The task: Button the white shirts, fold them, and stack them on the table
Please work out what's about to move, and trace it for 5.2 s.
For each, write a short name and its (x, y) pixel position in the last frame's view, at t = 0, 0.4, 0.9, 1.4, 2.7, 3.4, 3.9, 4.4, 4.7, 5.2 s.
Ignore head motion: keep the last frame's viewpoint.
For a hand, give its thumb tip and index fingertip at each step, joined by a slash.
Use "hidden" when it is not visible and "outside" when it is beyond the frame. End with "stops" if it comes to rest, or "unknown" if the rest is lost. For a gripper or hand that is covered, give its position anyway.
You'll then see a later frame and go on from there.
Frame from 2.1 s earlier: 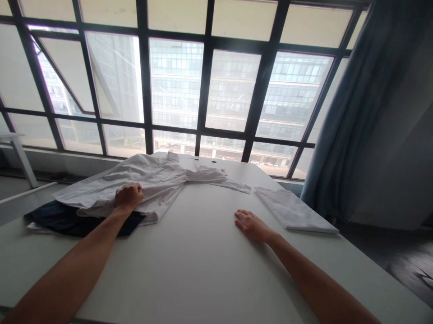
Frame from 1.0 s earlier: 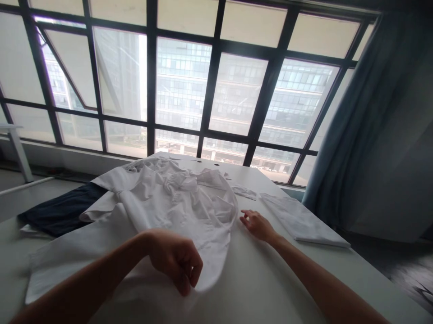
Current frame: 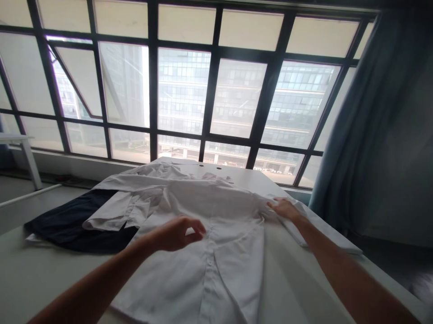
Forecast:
white button-up shirt: (202, 224) (208, 228) (219, 236) (218, 243) (217, 251) (221, 250) (221, 255) stops
left hand: (201, 240)/(205, 239) (180, 242)/(185, 230) (185, 254)/(191, 250) (176, 277)/(180, 273) (215, 237)/(215, 238) (220, 239)/(215, 244) (225, 235)/(217, 242) (226, 237)/(216, 242) (227, 234)/(217, 243) (223, 235)/(215, 241)

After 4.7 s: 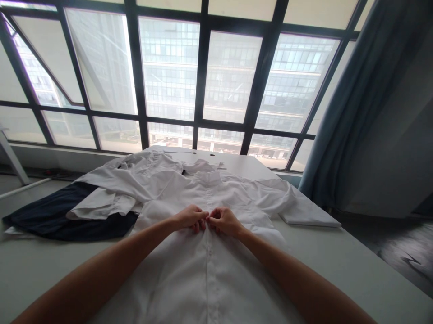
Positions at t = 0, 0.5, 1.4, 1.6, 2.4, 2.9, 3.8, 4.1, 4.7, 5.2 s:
left hand: (214, 215)/(205, 225) (211, 217)/(203, 223) (208, 218)/(209, 215) (204, 206)/(206, 210) (213, 202)/(207, 205) (215, 199)/(211, 205) (213, 199)/(210, 203) (210, 199)/(209, 200) (203, 205)/(204, 199) (199, 187)/(204, 183)
right hand: (206, 219)/(210, 222) (209, 217)/(210, 222) (210, 208)/(215, 212) unknown

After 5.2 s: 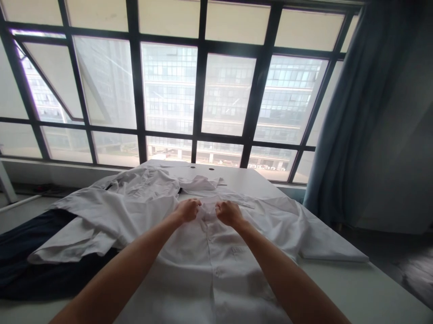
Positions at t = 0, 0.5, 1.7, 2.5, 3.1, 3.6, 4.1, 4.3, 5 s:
white button-up shirt: (212, 268) (211, 278) stops
left hand: (197, 210)/(202, 205) (205, 222)/(196, 227) (199, 214)/(201, 215) (202, 215)/(201, 205) (204, 220)/(199, 222) (201, 206)/(201, 211) (202, 210)/(201, 206) (201, 209)/(200, 207) (189, 209)/(189, 213)
right hand: (217, 206)/(217, 210) (217, 208)/(218, 200) (215, 207)/(213, 210) (213, 211)/(214, 213) (222, 197)/(220, 199) (222, 200)/(221, 203) (211, 203)/(211, 201) (212, 206)/(210, 207) (223, 212)/(226, 216)

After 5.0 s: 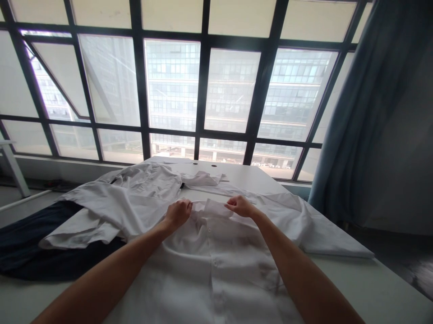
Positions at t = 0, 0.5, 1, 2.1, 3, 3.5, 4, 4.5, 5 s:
white button-up shirt: (212, 272) (212, 271) (212, 272) (212, 272) (213, 272) (213, 272) (212, 272) (212, 270) (211, 258)
left hand: (190, 203)/(190, 207) (214, 219)/(215, 215) (208, 217)/(209, 216) (211, 214)/(208, 219) (215, 223)/(221, 223) (218, 229)/(221, 219) (195, 198)/(194, 200) (196, 200)/(193, 203) (186, 190)/(190, 189)
right hand: (224, 207)/(227, 210) (217, 199)/(218, 194) (227, 198)/(227, 189) (220, 199)/(219, 188) (224, 201)/(220, 206) (216, 202)/(214, 191) (219, 206)/(215, 205) (233, 203)/(231, 206) (228, 188)/(227, 183)

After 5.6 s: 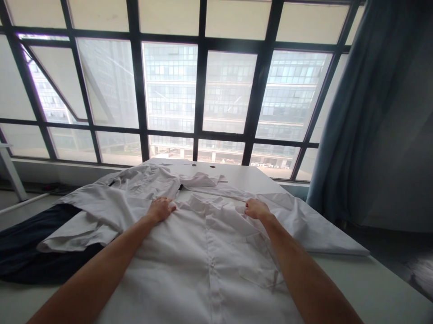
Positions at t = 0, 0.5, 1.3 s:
white button-up shirt: (210, 263) (210, 265) (211, 246)
left hand: (174, 206)/(173, 200) (165, 194)/(163, 196) (190, 204)/(187, 200)
right hand: (247, 211)/(247, 209) (266, 202)/(265, 200) (226, 215)/(231, 209)

